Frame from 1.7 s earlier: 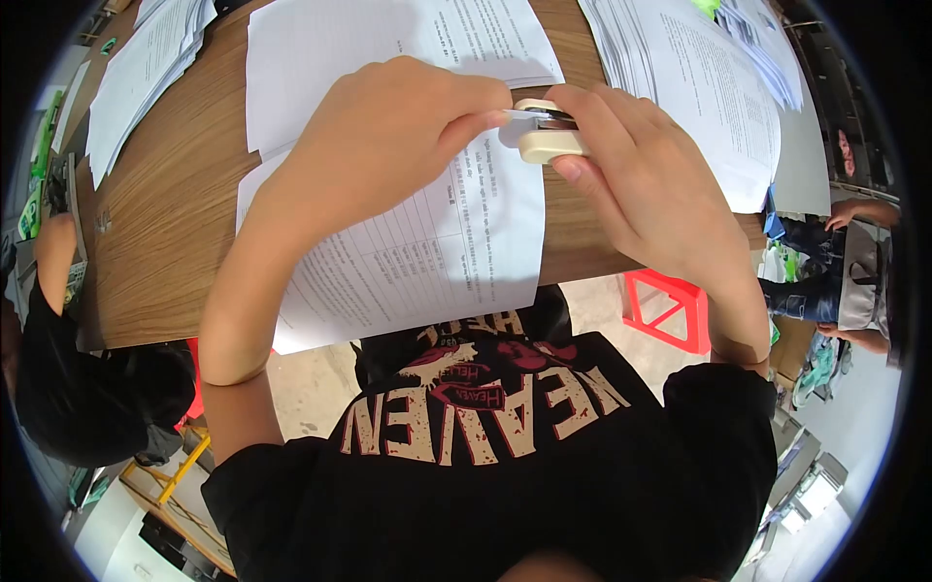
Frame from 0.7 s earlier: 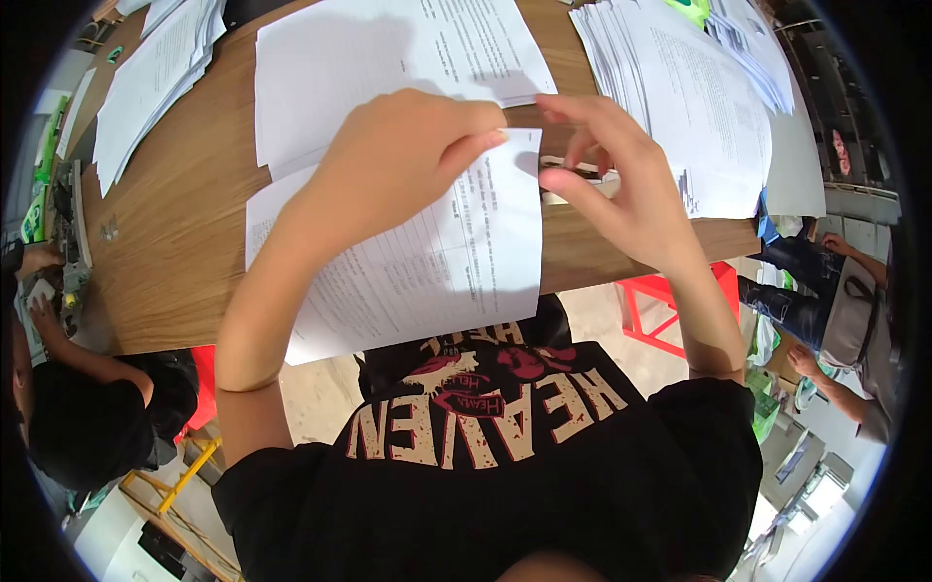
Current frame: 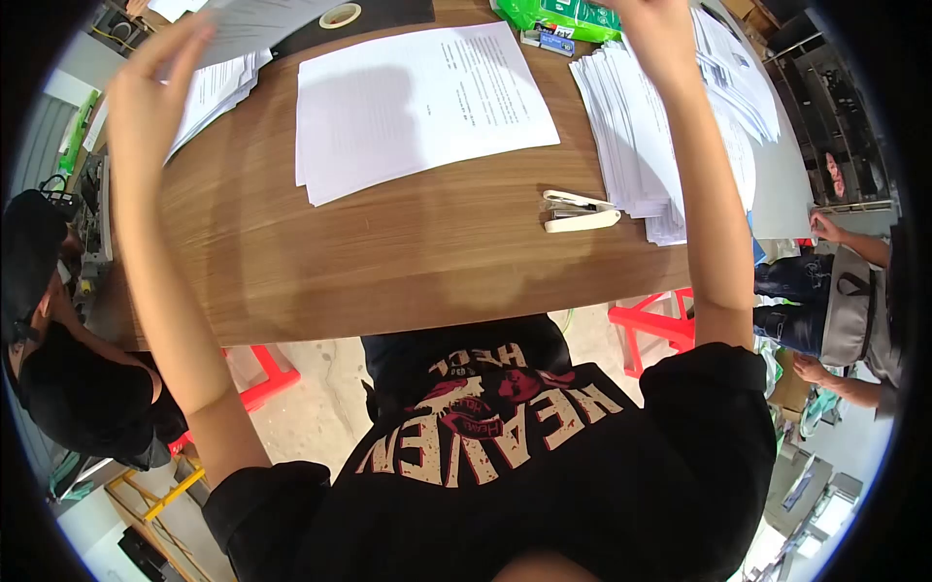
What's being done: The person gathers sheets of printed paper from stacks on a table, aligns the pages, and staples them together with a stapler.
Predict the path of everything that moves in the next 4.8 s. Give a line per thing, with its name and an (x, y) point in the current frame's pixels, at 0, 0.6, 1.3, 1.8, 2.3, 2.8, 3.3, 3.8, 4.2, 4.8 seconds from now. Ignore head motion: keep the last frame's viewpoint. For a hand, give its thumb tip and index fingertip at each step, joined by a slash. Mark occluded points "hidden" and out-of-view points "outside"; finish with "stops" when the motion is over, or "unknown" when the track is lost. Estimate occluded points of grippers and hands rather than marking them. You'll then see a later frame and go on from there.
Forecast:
set of printed sheets: (277, 17) (428, 97) (421, 81) stops
set of printed sheets: (699, 138) (699, 138) (699, 138) (689, 141) (716, 98) (489, 147) (406, 222) (373, 213) (388, 196) (378, 215)
left hand: (212, 41)/(215, 24) (325, 180)/(330, 161) (517, 121)/(522, 119) (497, 153)/(506, 152) (486, 154)/(496, 153) (513, 273)/(483, 153) (377, 276)/(383, 253) (293, 299)/(276, 272) (378, 168)/(391, 93) (385, 286)/(424, 240)
right hand: outside (563, 132)/(550, 114) (726, 103)/(715, 84) (700, 108)/(685, 83) (747, 72)/(744, 52) (540, 196)/(533, 148) (501, 269)/(492, 190) (522, 166)/(511, 164) (506, 151)/(488, 146) (505, 132)/(480, 141)

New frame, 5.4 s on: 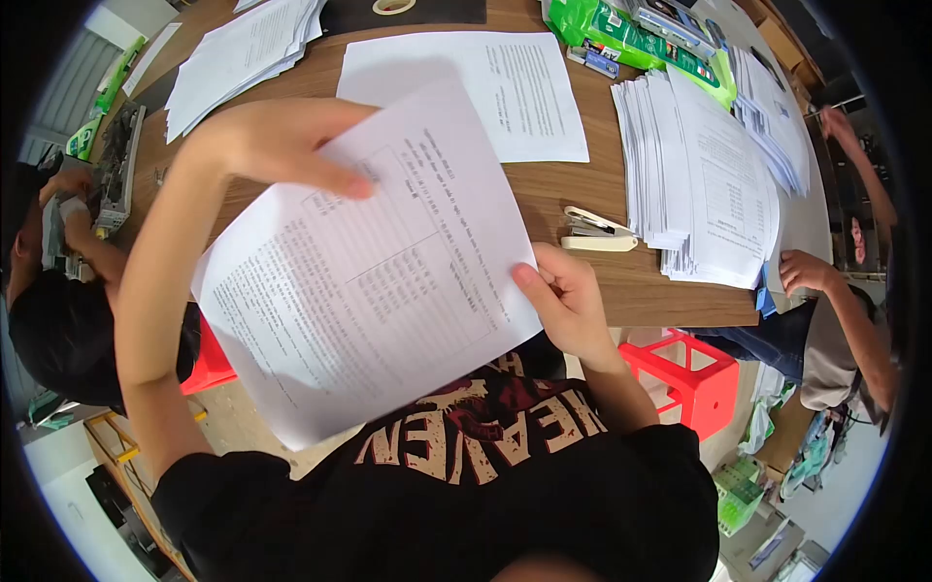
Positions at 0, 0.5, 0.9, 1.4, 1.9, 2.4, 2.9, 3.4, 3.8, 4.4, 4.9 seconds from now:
cream stapler: (599, 233) (599, 233) (599, 233) (599, 233) (599, 233) (599, 227) (600, 221) (586, 182) (577, 206) stops
set of printed sheets: (371, 269) (448, 231) (447, 232) (439, 236) (454, 234) (463, 232) (446, 229) stops
left hand: (369, 181)/(393, 150) (502, 132)/(494, 142) (502, 133)/(504, 139) (500, 136)/(503, 139) (518, 129)/(521, 137) (520, 129)/(524, 135) (507, 135)/(516, 130) (504, 143)/(515, 133) (513, 142)/(522, 137) (482, 141)/(475, 135) (481, 148)/(477, 142)
right hand: (513, 275)/(501, 262) (569, 203)/(589, 159) (532, 178)/(564, 118) (544, 156)/(546, 116) (556, 144)/(540, 139) (561, 148)/(546, 138) (595, 238)/(605, 202) (581, 203)/(593, 164) (550, 176)/(562, 130) (529, 169)/(536, 116) (554, 155)/(553, 133)

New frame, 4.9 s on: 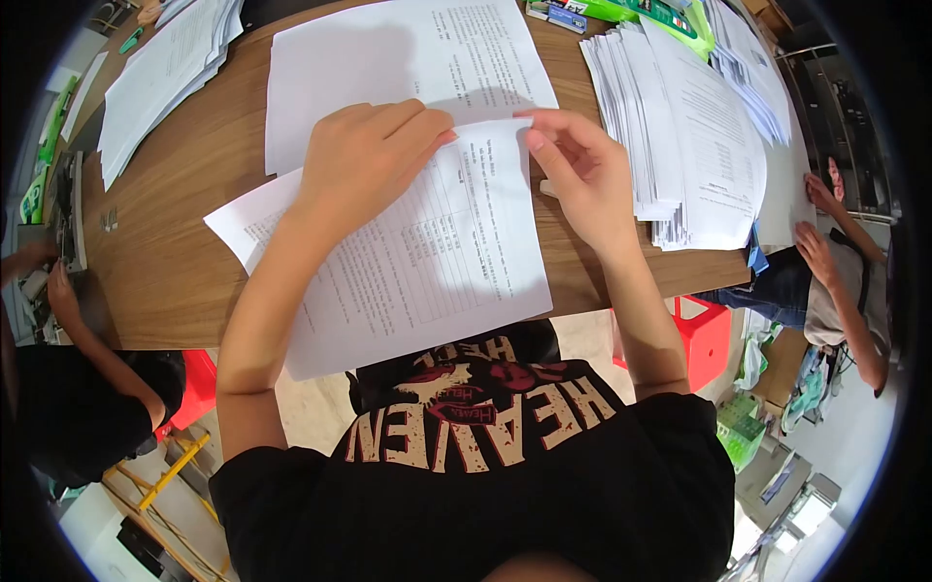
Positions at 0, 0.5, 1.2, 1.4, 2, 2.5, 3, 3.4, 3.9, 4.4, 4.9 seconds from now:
cream stapler: (550, 188) (550, 188) (579, 146) (546, 139) (534, 134) (534, 136) (593, 191) stops
set of printed sheets: (405, 244) (426, 234) (413, 240) (409, 245) (406, 249) (405, 245) (411, 249) (401, 195) (393, 33) (424, 67) (424, 67)
left hand: (440, 138)/(434, 132) (464, 125)/(473, 117) (451, 136)/(468, 124) (451, 136)/(466, 125) (456, 134)/(460, 124) (454, 132)/(456, 129) (464, 134)/(470, 126) (201, 195)/(206, 181) (226, 124)/(253, 93) (273, 186)/(304, 160) (649, 149)/(663, 138)
right hand: (530, 136)/(525, 108) (561, 141)/(558, 116) (580, 171)/(583, 124) (549, 161)/(551, 113) (538, 154)/(541, 117) (536, 153)/(541, 121) (559, 159)/(566, 99) (543, 69)/(533, 68) (589, 50)/(576, 36) (687, 138)/(684, 111) (781, 219)/(781, 205)

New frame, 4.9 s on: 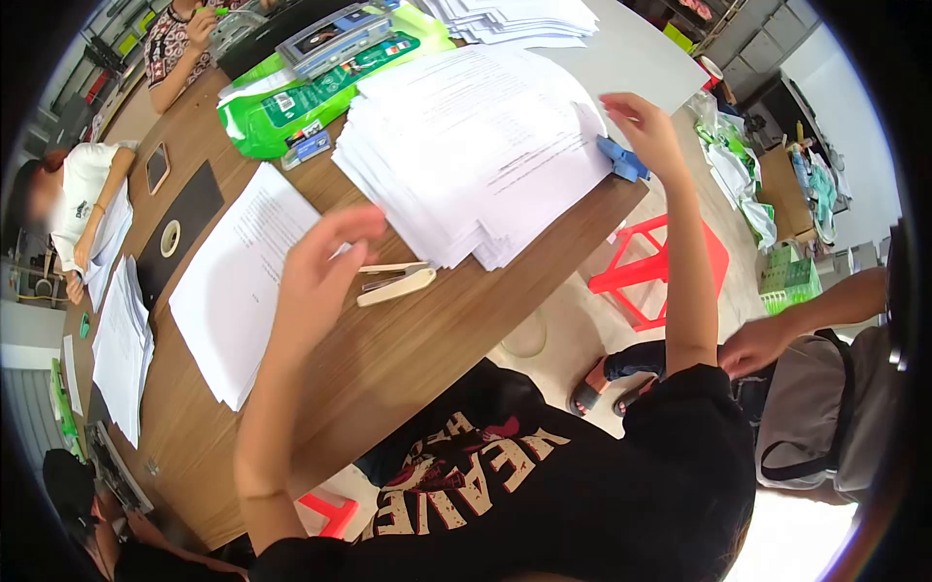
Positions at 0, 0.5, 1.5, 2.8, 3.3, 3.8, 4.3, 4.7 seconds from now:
set of printed sheets: (495, 138) (483, 134) (445, 122) (189, 398) (188, 388) (194, 382) (192, 397) (183, 423)
left hand: (357, 246)/(370, 217) (406, 150)/(396, 137) (378, 101)/(377, 99) (152, 468)/(142, 437) (161, 455)/(152, 430) (160, 457)/(153, 434) (165, 473)/(149, 446) (171, 480)/(160, 459)
right hand: (613, 112)/(603, 100) (541, 101)/(536, 80) (564, 77)/(553, 65) (200, 394)/(181, 350) (186, 371)/(169, 332) (189, 339)/(187, 301) (204, 393)/(173, 295) (165, 537)/(92, 529)

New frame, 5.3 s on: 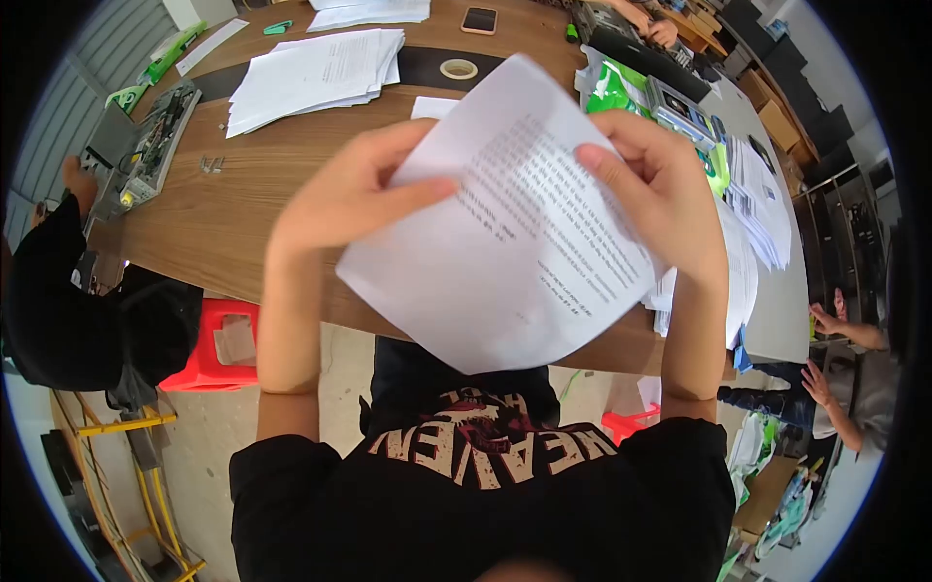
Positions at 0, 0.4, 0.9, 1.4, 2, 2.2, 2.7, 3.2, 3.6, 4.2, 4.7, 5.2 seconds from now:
set of printed sheets: (495, 226) (452, 286) (502, 254) (479, 263) (497, 258) (492, 259) (488, 261) (509, 267) (510, 266) (518, 281) (514, 260) (487, 270)
left hand: (454, 181)/(468, 153) (434, 217)/(438, 211) (425, 290)/(462, 266) (522, 212)/(530, 185) (556, 197)/(546, 198) (554, 199)/(545, 199) (561, 200)/(553, 196) (570, 204)/(560, 208) (570, 206)/(560, 209) (545, 216)/(543, 209) (471, 199)/(470, 193) (465, 206)/(459, 202)
right hand: (575, 161)/(564, 142) (541, 269)/(538, 261) (595, 278)/(580, 255) (556, 302)/(557, 273) (552, 246)/(588, 198) (565, 234)/(597, 186) (583, 213)/(589, 182) (594, 206)/(579, 195) (592, 208)/(584, 195) (578, 223)/(583, 195) (587, 233)/(589, 207) (568, 244)/(580, 209)

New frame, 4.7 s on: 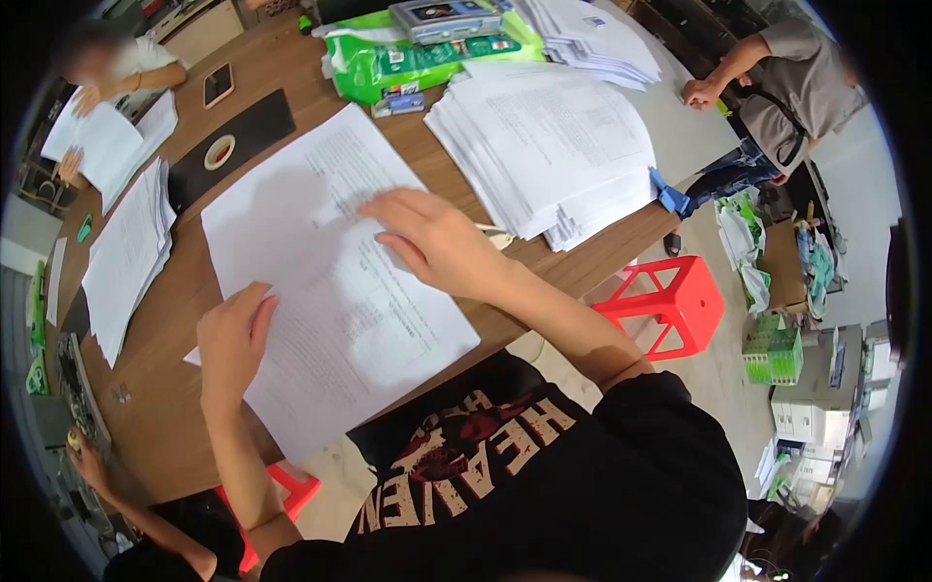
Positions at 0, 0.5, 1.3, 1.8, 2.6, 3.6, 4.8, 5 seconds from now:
cream stapler: (495, 236) (495, 236) (495, 236) (495, 236) hidden (413, 240) (423, 262) (423, 262)
set of printed sheets: (342, 327) (334, 347) (349, 341) (359, 340) (353, 345) (353, 352) (349, 352) (344, 346)
left hand: (270, 302)/(267, 296) (277, 305)/(271, 305) (348, 248)/(353, 238) (358, 264)/(367, 245) (367, 259)/(370, 231) (357, 263)/(367, 244) (355, 256)/(366, 233) (307, 281)/(308, 252)
right hand: (390, 242)/(369, 217) (387, 260)/(370, 220) (403, 252)/(401, 249) (409, 256)/(400, 240) (415, 267)/(397, 217) (419, 256)/(410, 227) (424, 245)/(410, 204) (393, 223)/(390, 213)

